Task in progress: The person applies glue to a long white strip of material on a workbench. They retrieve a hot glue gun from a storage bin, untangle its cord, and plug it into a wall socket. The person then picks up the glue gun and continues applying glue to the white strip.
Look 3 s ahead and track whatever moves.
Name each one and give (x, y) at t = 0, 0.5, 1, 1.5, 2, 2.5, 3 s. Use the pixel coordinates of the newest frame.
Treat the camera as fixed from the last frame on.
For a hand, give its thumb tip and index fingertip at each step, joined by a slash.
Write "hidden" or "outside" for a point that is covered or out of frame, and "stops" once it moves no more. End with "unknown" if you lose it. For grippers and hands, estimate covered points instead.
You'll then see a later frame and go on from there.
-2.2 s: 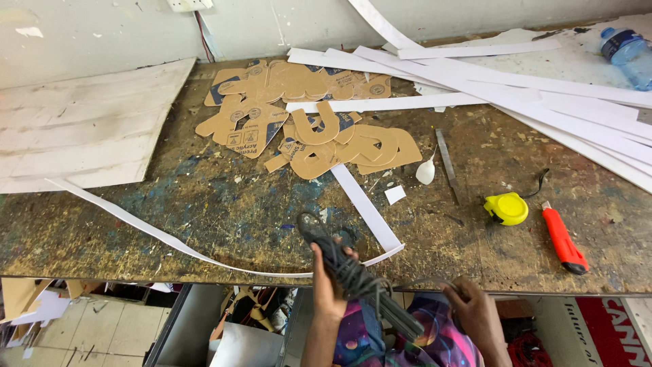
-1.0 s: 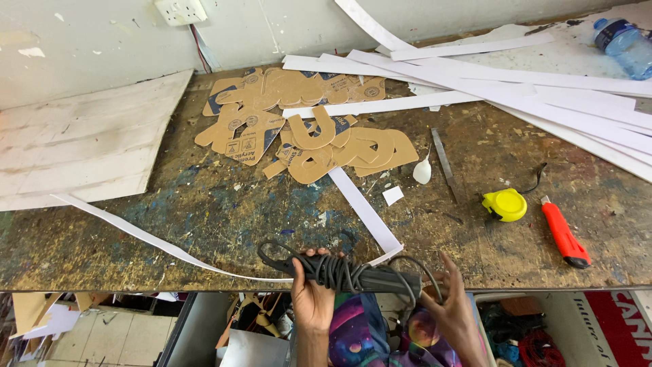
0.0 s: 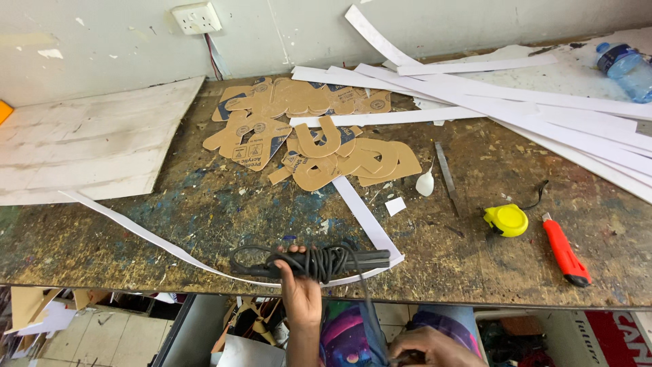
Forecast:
black corded hair straightener: (324, 262) (317, 264) (304, 276) (354, 277) (333, 268) (288, 256) (310, 235)
long white L-shaped strip: (209, 268) (209, 268) (214, 277) (215, 285) stops
left hand: (278, 270)/(282, 254) (260, 265)/(273, 250) (277, 270)/(285, 256) (313, 261)/(324, 254) (303, 256)/(309, 240) (244, 257)/(231, 242) (268, 232)/(264, 223)
right hand: outside outside/(391, 362) (437, 298)/(440, 279) (380, 344)/(375, 306) (479, 315)/(464, 322) (491, 303)/(477, 285) (424, 322)/(427, 330)

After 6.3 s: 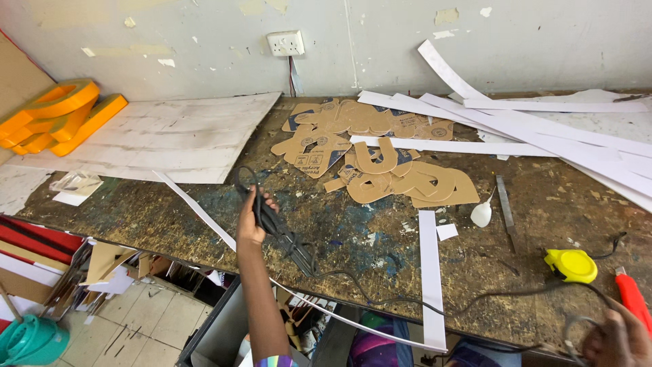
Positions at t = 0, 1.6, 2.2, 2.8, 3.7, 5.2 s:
black corded hair straightener: (277, 229) (284, 204) (294, 198) (308, 204) stops
left hand: (255, 191)/(265, 195) (289, 181)/(279, 183) (312, 211)/(324, 192) outside/(449, 366) (458, 300)/(472, 309) (402, 310)/(392, 308)
right hand: (588, 312)/(586, 292) outside (518, 301)/(498, 283) (505, 288)/(489, 272) outside/(451, 359) (461, 314)/(461, 327)

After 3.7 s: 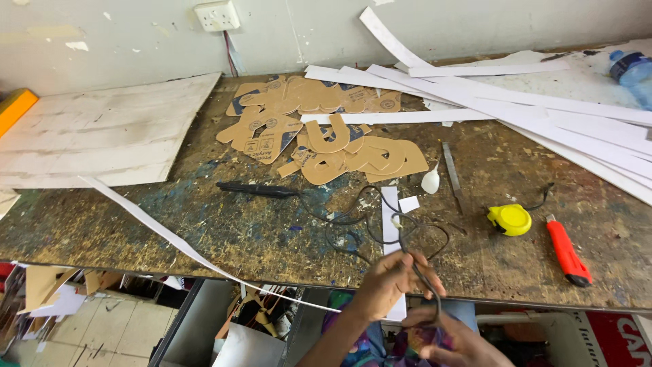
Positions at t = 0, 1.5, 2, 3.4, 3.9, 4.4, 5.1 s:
left hand: (412, 266)/(426, 272) (361, 284)/(353, 282) (359, 225)/(350, 194) (236, 12)/(218, 30) (233, 1)/(211, 10) (240, 1)/(203, 6) (250, 32)/(235, 16)
right hand: (426, 342)/(412, 320) (416, 278)/(418, 290) (380, 211)/(366, 205) unknown

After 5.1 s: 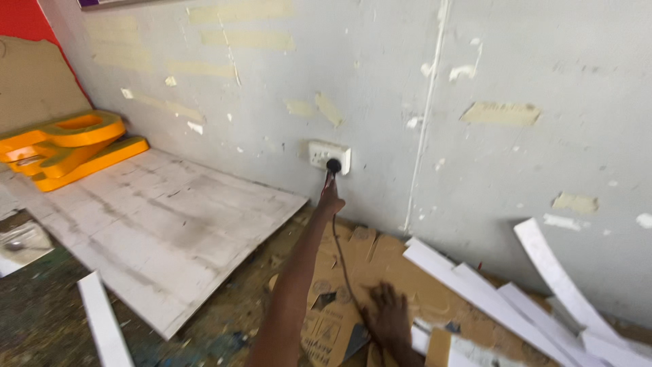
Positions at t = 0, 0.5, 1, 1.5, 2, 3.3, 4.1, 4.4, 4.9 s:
long white L-shaped strip: (107, 331) (107, 331) (107, 331) outside outside outside stops
left hand: (350, 200)/(340, 175) outside outside outside outside outside outside outside outside
right hand: (359, 304)/(369, 284) (380, 337)/(380, 322) outside outside outside outside outside outside outside

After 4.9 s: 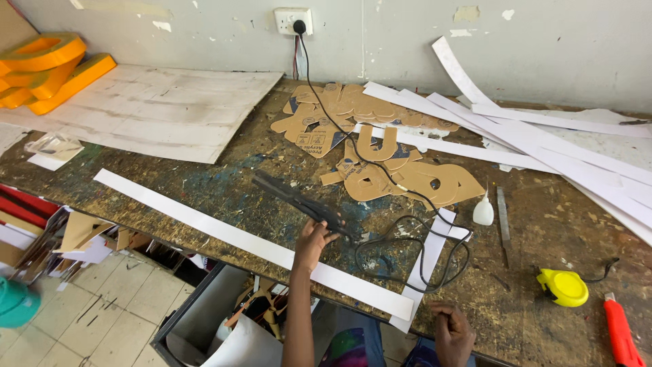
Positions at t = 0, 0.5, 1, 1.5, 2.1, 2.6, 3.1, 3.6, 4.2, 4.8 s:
black corded hair straightener: (301, 203) (372, 215) (383, 227) (390, 237) (344, 240) (344, 248) (341, 246) (353, 240) (372, 239) (567, 199)
left hand: (328, 226)/(329, 212) (358, 248)/(367, 243) (375, 264)/(383, 263) (375, 255)/(382, 245) (334, 240)/(346, 243) (359, 256)/(355, 247) (353, 254)/(357, 258) (375, 267)/(369, 257) (388, 277)/(382, 259) (387, 305)/(382, 284)
right hand: (443, 314)/(431, 311) (385, 259)/(384, 251) (384, 257)/(381, 264) (390, 259)/(385, 264) (388, 272)/(375, 271) (370, 293)/(361, 285) (365, 297)/(363, 290) (376, 296)/(366, 312) (399, 287)/(386, 303) (565, 188)/(546, 193)

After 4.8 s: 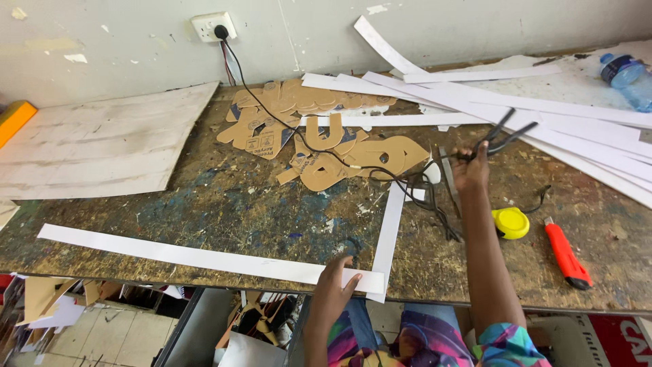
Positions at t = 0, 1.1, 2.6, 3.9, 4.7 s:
small white glue bottle: (432, 171) (459, 196) (429, 288) (405, 256) (405, 255)
red utility knife: (566, 255) (566, 255) (484, 302) (469, 269) (485, 271)
left hand: (361, 279)/(353, 262) (353, 293)/(359, 268) (443, 290)/(447, 281) (444, 257)/(442, 261) (445, 255)/(442, 256)
right hand: (487, 131)/(474, 139) (457, 201)/(466, 210) (481, 302)/(470, 319) (465, 279)/(469, 283) (485, 283)/(479, 288)

